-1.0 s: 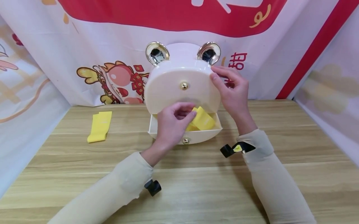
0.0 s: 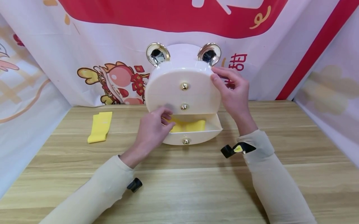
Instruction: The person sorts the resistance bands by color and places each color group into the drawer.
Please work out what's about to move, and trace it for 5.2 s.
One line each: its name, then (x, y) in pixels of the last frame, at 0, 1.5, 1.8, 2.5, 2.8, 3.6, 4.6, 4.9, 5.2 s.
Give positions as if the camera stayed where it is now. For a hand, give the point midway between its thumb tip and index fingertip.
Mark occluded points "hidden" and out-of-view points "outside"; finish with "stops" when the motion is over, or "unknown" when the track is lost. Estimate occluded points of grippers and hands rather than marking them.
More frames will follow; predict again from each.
yellow resistance band: (100, 128) (100, 128) (100, 126) (103, 124) (103, 125) (125, 121) (187, 107) (208, 107) (209, 115)
left hand: (169, 119) (102, 137) (102, 140) (98, 129) (97, 119) (115, 103) (176, 88) (195, 89) (196, 100)

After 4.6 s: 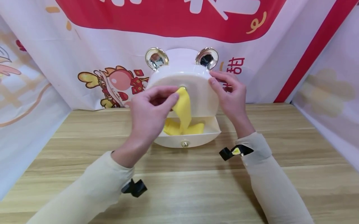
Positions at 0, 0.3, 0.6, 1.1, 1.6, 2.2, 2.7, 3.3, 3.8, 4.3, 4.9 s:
yellow resistance band: (183, 110) (203, 109) (204, 117) (195, 127) (185, 127) (185, 127) (185, 127) (185, 127) (185, 127) (185, 127) hidden
white drawer with gold knob: (185, 137) (185, 137) (185, 137) (185, 137) (185, 137) (185, 137) (185, 137) (184, 137) (182, 132) (183, 127) (183, 125)
left hand: (174, 91) (193, 92) (194, 103) (181, 120) (169, 122) (172, 137) (180, 145) (181, 142) (180, 137) (180, 132) (180, 129)

